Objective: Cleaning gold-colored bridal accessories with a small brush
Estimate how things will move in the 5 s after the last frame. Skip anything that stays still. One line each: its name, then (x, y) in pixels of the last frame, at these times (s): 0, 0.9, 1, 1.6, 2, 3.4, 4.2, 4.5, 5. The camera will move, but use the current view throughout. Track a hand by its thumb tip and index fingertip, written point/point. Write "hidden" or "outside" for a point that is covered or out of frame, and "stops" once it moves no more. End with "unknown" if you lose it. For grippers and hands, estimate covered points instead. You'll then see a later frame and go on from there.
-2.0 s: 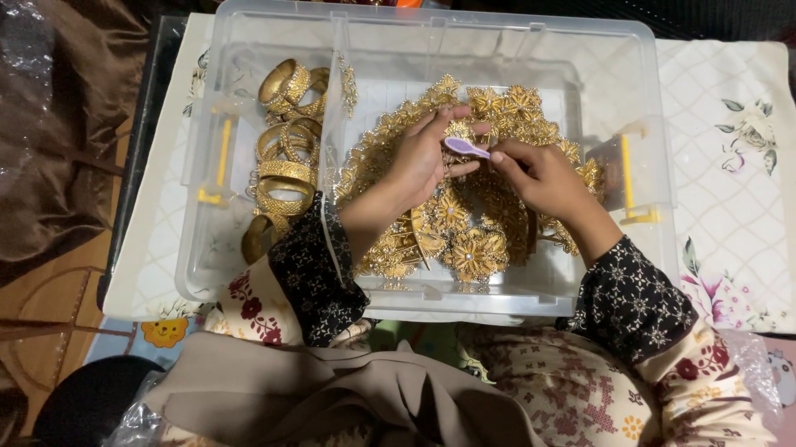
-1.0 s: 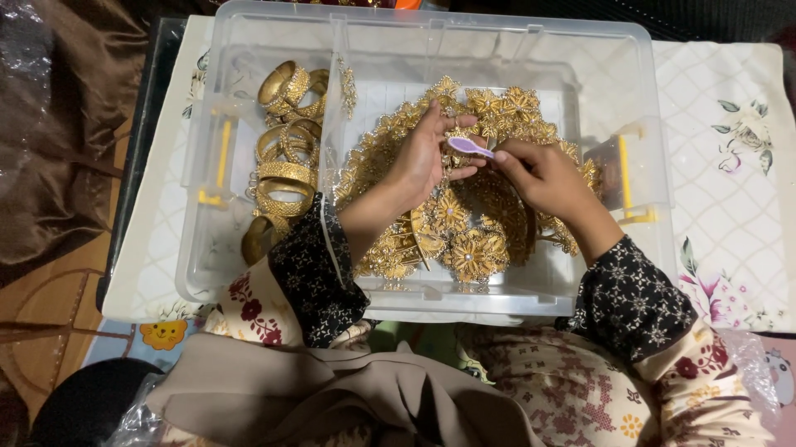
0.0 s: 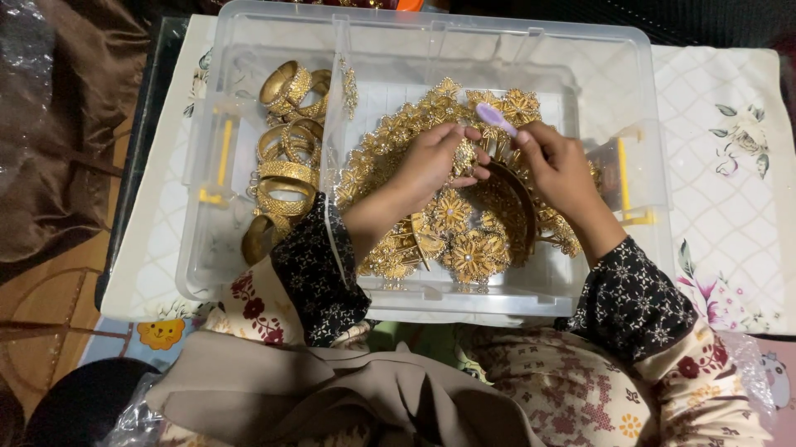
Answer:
purple and white toothbrush: (507, 127) (476, 165) (488, 147) (491, 147) (488, 146) (502, 139) (527, 124) (518, 131) (476, 190)
gold hand ornament with chains and rings: (464, 156) (451, 144) (452, 155) (448, 149) (449, 147) (462, 152) (447, 129) stops
left hand: (461, 131)/(480, 138) (446, 114)/(467, 117) (444, 116)/(465, 118) (439, 104)/(462, 107) (436, 102)/(460, 103) (445, 113)/(467, 117) (452, 127)/(463, 112) (452, 124)/(466, 110) (443, 117)/(460, 102)
right hand: (519, 134)/(509, 142) (494, 172)/(490, 183) (502, 157)/(493, 164) (504, 156)/(496, 166) (500, 154)/(493, 160) (510, 145)/(505, 163) (535, 131)/(525, 154) (526, 137)/(522, 161) (490, 191)/(491, 200)

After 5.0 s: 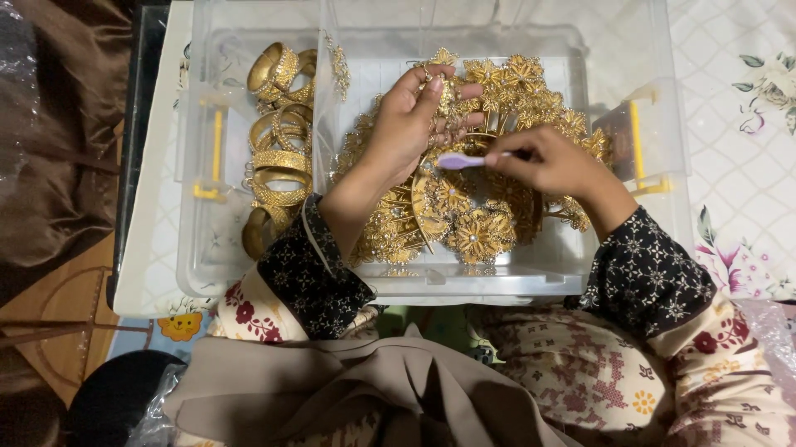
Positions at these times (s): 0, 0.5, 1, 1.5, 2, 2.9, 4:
purple and white toothbrush: (476, 161) (495, 124) (500, 123) (501, 111) (503, 105) (488, 119) (527, 84)
gold hand ornament with chains and rings: (446, 99) (450, 101) (458, 100) (457, 92) (469, 117) (466, 104) (469, 107)
left hand: (436, 84)/(455, 67) (442, 90)/(459, 79) (450, 96)/(469, 83) (462, 112)/(466, 109) (468, 122)/(481, 79) (467, 135)/(476, 76) (467, 131)/(477, 72)
right hand: (492, 162)/(493, 171) (507, 132)/(504, 149) (512, 131)/(507, 133) (512, 118)/(505, 129) (516, 114)/(510, 123) (502, 120)/(496, 123) (535, 90)/(535, 114)

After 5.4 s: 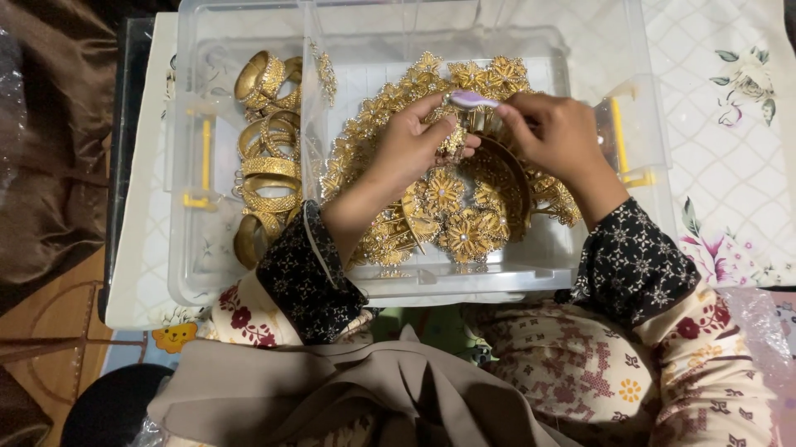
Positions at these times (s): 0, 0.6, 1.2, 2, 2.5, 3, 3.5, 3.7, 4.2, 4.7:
purple and white toothbrush: (489, 103) (499, 91) (488, 107) (503, 100) (492, 115) (503, 99) (499, 124) (513, 93) (501, 98) (493, 92)
gold hand ornament with chains and rings: (451, 134) (450, 142) (451, 144) (466, 158) (468, 142) (463, 139) (465, 139) (458, 130) (439, 111) (450, 112)
left hand: (454, 115)/(459, 94) (455, 124)/(457, 100) (455, 131)/(456, 90) (470, 150)/(468, 87) (489, 153)/(485, 67) (468, 149)/(459, 60) (467, 141)/(452, 54) (467, 140)/(451, 52) (460, 123)/(435, 39) (458, 121)/(451, 56)
right hand: (504, 105)/(506, 116) (508, 103)/(506, 114) (502, 113)/(500, 130) (516, 108)/(514, 122) (503, 119)/(496, 121) (508, 115)/(506, 126) (517, 101)/(516, 117) (522, 96)/(520, 114) (468, 130)/(469, 126) (466, 131)/(467, 99)

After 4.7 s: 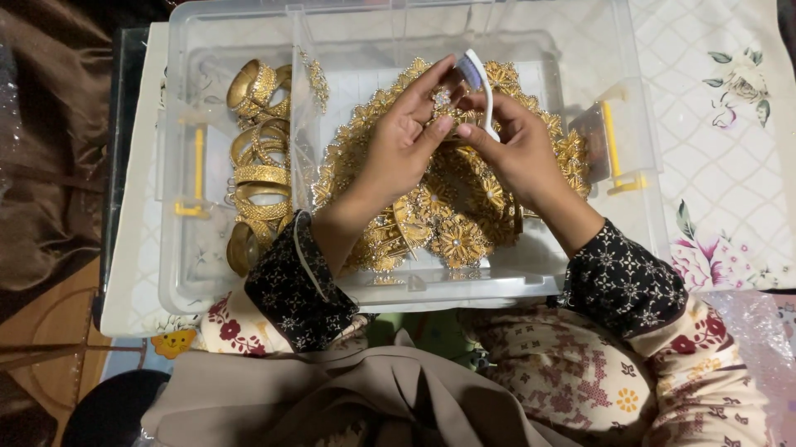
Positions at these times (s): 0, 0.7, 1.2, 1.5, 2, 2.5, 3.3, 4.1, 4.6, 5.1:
purple and white toothbrush: (488, 93) (465, 123) (463, 134) (482, 108) (479, 103) (478, 107) (473, 121) (494, 97) (481, 110) (510, 79)
gold hand ornament with chains and rings: (445, 114) (455, 135) (437, 131) (428, 108) (436, 112) (429, 110) (430, 102) (447, 123) (457, 131) (459, 140)
left hand: (453, 123)/(445, 58) (438, 121)/(445, 135) (435, 128)/(435, 118) (417, 102)/(433, 105) (424, 112)/(431, 103) (415, 109)/(421, 101) (415, 106)/(423, 96) (442, 122)/(452, 110) (445, 128)/(451, 101) (448, 138)/(452, 113)
right hand: (461, 132)/(462, 101) (476, 145)/(475, 127) (457, 153)/(463, 132) (492, 120)/(488, 127) (491, 113)/(487, 118) (487, 112)/(483, 121) (484, 123)/(480, 130) (503, 100)/(499, 105) (492, 115)/(489, 117) (492, 106)/(492, 118)

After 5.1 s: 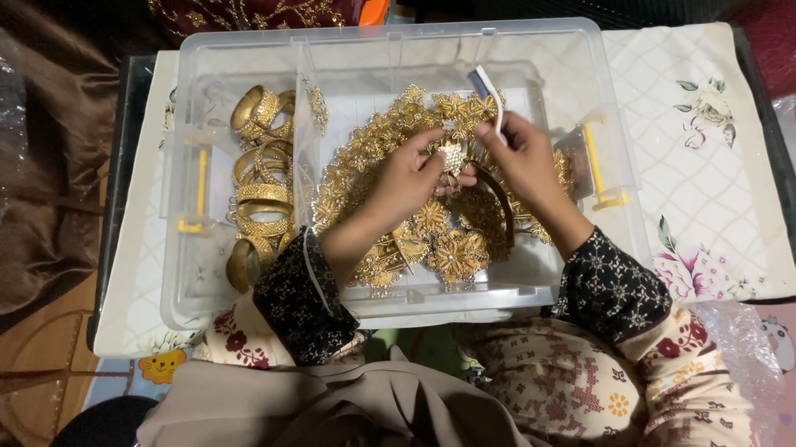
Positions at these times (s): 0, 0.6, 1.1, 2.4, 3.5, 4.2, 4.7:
purple and white toothbrush: (498, 101) (501, 101) (477, 119) (518, 121) (472, 142) (501, 130) (496, 145)
gold hand ornament with chains and rings: (451, 158) (457, 173) (454, 168) (446, 151) (439, 155) (445, 161) (440, 163)
left hand: (441, 156)/(444, 132) (451, 171)/(455, 137) (449, 160)/(449, 138) (436, 152)/(438, 133) (435, 143)/(448, 119) (438, 169)/(446, 118) (438, 167)/(444, 113)
right hand: (481, 126)/(482, 136) (459, 142)/(472, 145) (467, 141)/(467, 143) (519, 112)/(520, 143) (472, 132)/(485, 153) (499, 121)/(514, 143) (493, 137)/(507, 151)

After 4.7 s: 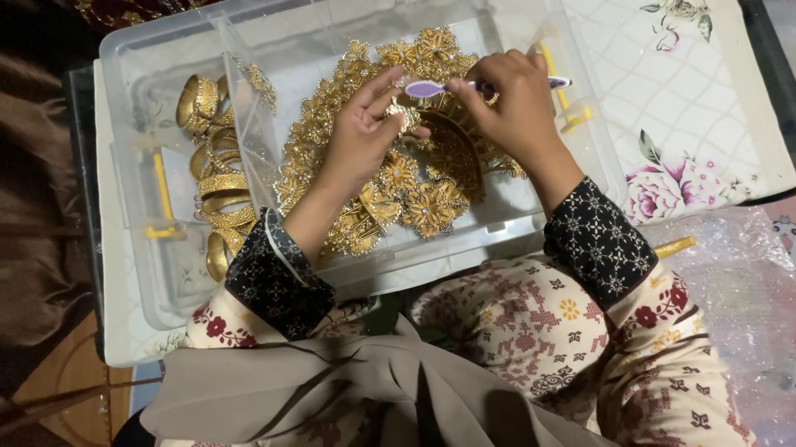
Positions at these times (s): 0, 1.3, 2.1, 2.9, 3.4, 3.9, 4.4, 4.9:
purple and white toothbrush: (455, 87) (461, 104) (455, 99) (459, 91) (448, 107) (429, 137) (429, 127) (431, 121)
gold hand ornament with chains and rings: (402, 115) (407, 116) (403, 113) (414, 123) (421, 129) (424, 122) (421, 116) (421, 123)
left hand: (401, 120)/(395, 63) (415, 140)/(397, 63) (414, 136)/(389, 60) (420, 145)/(400, 65) (424, 150)/(413, 77) (422, 139)/(429, 96) (415, 126)/(412, 97) (408, 123)/(404, 95)
right hand: (450, 78)/(468, 91) (459, 94)/(474, 105) (453, 90)/(473, 104) (463, 81)/(467, 96) (451, 98)/(440, 98) (434, 126)/(427, 127) (436, 118)/(429, 119) (438, 116)/(430, 107)

